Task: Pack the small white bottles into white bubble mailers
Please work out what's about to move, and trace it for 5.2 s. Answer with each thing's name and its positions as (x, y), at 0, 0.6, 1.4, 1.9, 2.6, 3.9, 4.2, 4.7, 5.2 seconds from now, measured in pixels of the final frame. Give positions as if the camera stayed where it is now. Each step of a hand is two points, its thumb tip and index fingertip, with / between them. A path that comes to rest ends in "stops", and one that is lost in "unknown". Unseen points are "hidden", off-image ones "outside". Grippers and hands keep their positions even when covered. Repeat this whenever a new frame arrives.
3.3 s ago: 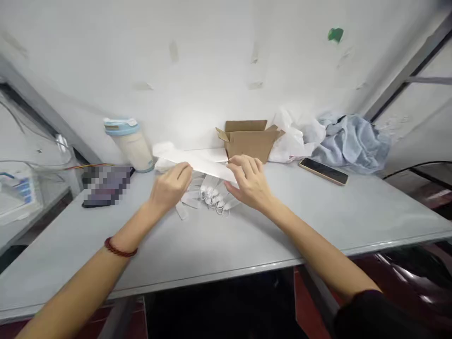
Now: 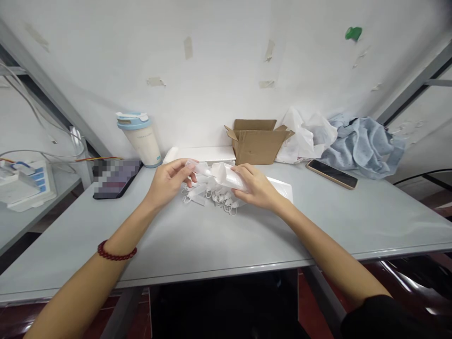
white bubble mailer: (251, 184) (246, 185) (252, 186) (260, 175) (250, 183) (256, 176) (256, 176) (251, 182) (247, 190)
small white bottle: hidden hidden hidden hidden hidden (198, 191) (198, 192) (200, 173) hidden
left hand: (195, 164)/(199, 168) (204, 170)/(209, 169) (209, 175)/(216, 186) (209, 192)/(204, 201) (205, 176)/(205, 182) (189, 197)/(179, 202) (189, 197)/(180, 203) (192, 170)/(184, 180) (216, 187)/(216, 185)
right hand: (235, 190)/(229, 171) (231, 192)/(226, 174) (233, 191)/(226, 173) (242, 177)/(240, 160) (235, 189)/(228, 170) (240, 179)/(236, 162) (240, 179)/(237, 162) (237, 187)/(229, 170) (230, 198)/(221, 179)

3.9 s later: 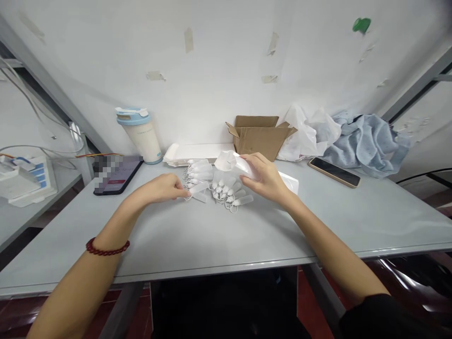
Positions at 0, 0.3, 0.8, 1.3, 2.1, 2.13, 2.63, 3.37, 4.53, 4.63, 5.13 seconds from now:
white bubble mailer: (257, 173) (259, 173) (251, 180) (248, 186) hidden hidden hidden (244, 185) (269, 169) stops
small white bottle: (198, 188) (198, 189) (201, 170) hidden hidden hidden hidden hidden hidden hidden hidden
left hand: (189, 194)/(179, 199) (189, 194)/(180, 200) (192, 167)/(184, 177) (217, 184)/(217, 182) (217, 185)/(221, 186) (218, 186)/(221, 186) (220, 190)/(214, 193) (209, 168)/(215, 174) unknown
right hand: (241, 176)/(237, 159) (241, 176)/(238, 159) (238, 184)/(230, 167) (230, 196)/(222, 176) (231, 197)/(221, 177) (231, 197)/(221, 177) (232, 199)/(219, 180) (236, 185)/(223, 177) (263, 182)/(258, 168) (264, 182)/(257, 170) (259, 182)/(249, 173)

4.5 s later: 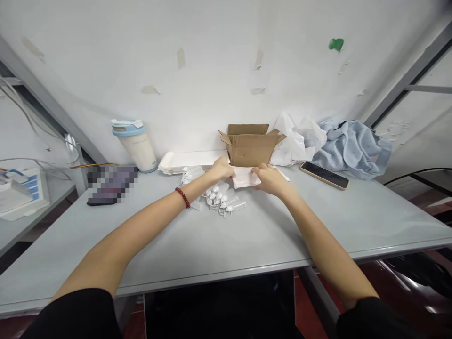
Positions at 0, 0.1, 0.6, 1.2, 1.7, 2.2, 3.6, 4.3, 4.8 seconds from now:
white bubble mailer: (194, 159) (194, 159) (194, 159) (195, 159) (207, 158) (221, 155) (238, 186) (260, 182) (262, 182)
right hand: (256, 187)/(251, 174) (257, 187)/(250, 175) (253, 187)/(242, 178) (250, 187)/(243, 177) (238, 178)/(234, 171) (248, 172)/(241, 171) (228, 200)/(217, 176) (247, 185)/(239, 168) (248, 185)/(240, 168)

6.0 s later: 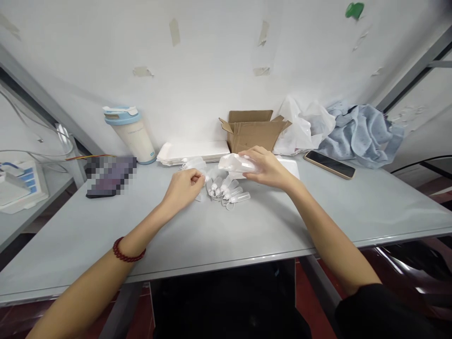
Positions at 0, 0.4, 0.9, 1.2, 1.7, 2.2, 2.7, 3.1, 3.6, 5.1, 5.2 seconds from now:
white bubble mailer: (258, 169) (262, 171) (261, 171) (255, 177) (259, 168) (258, 170) (257, 170) (254, 173) (245, 178) stops
small white bottle: (210, 180) (219, 172) (216, 172) hidden hidden hidden hidden hidden hidden hidden hidden
small white bottle: hidden hidden hidden hidden hidden (225, 185) (211, 172) (218, 174) hidden hidden hidden
left hand: (205, 178)/(203, 185) (204, 173)/(203, 179) (202, 172)/(201, 179) (214, 182)/(221, 182) (216, 189)/(216, 187) (215, 190)/(214, 195) (197, 169)/(198, 174) (208, 174)/(207, 178) (219, 183)/(204, 172) (209, 166)/(215, 177) (213, 173)/(217, 176)
right hand: (246, 174)/(238, 158) (247, 175)/(238, 160) (245, 178)/(234, 164) (240, 185)/(227, 170) (246, 173)/(238, 158) (244, 175)/(238, 161) (245, 176)/(237, 162) (242, 180)/(232, 166) (234, 188)/(222, 178) (235, 182)/(221, 167) (236, 179)/(222, 169)

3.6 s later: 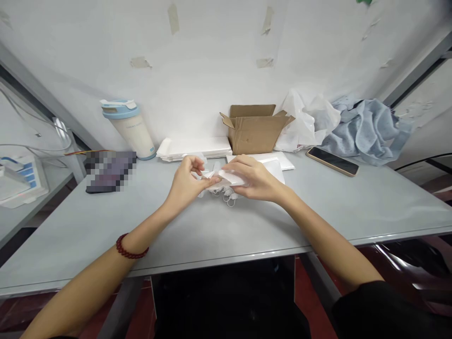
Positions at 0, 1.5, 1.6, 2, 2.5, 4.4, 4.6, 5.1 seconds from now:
white bubble mailer: (246, 174) (245, 171) (246, 171) (251, 171) (249, 171) (260, 159) (261, 159) (268, 157)
left hand: (220, 179)/(204, 168) (210, 162)/(216, 173) (213, 169)/(218, 172) (219, 182)/(225, 161) (218, 181)/(227, 173) (232, 163)/(228, 157) (225, 155)/(225, 153) (209, 147)/(209, 149)
right hand: (234, 185)/(222, 174) (235, 178)/(222, 163) (236, 175)/(222, 165) (238, 171)/(225, 170) (233, 173)/(232, 179) unknown

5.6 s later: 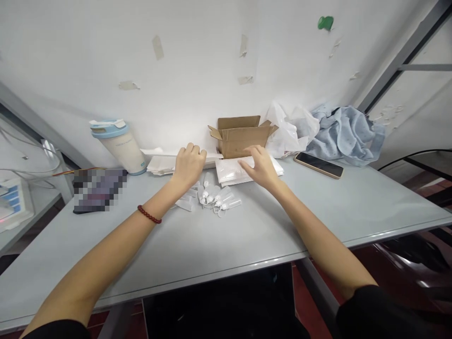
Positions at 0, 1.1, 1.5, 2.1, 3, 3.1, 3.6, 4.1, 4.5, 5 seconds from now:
white bubble mailer: (184, 153) (202, 159) (235, 179) (236, 177) (248, 172) (246, 173) (234, 183) (248, 171) stops
small white bottle: hidden hidden hidden hidden (212, 194) (212, 194) (216, 194) (220, 194) (221, 193) (218, 191)
left hand: (200, 158)/(202, 160) (172, 168)/(173, 160) (205, 182)/(208, 171) (203, 177)/(199, 191) (181, 172)/(180, 178) (184, 172)/(183, 179) (203, 178)/(204, 180) (212, 197)/(212, 201) (215, 204)/(214, 201) (208, 191)/(208, 196)
right hand: (240, 161)/(241, 152) (241, 161)/(231, 161) (217, 200)/(213, 164) (223, 188)/(216, 167) (233, 179)/(227, 162) (230, 181)/(225, 164) (223, 191)/(214, 174) (232, 175)/(228, 159) stops

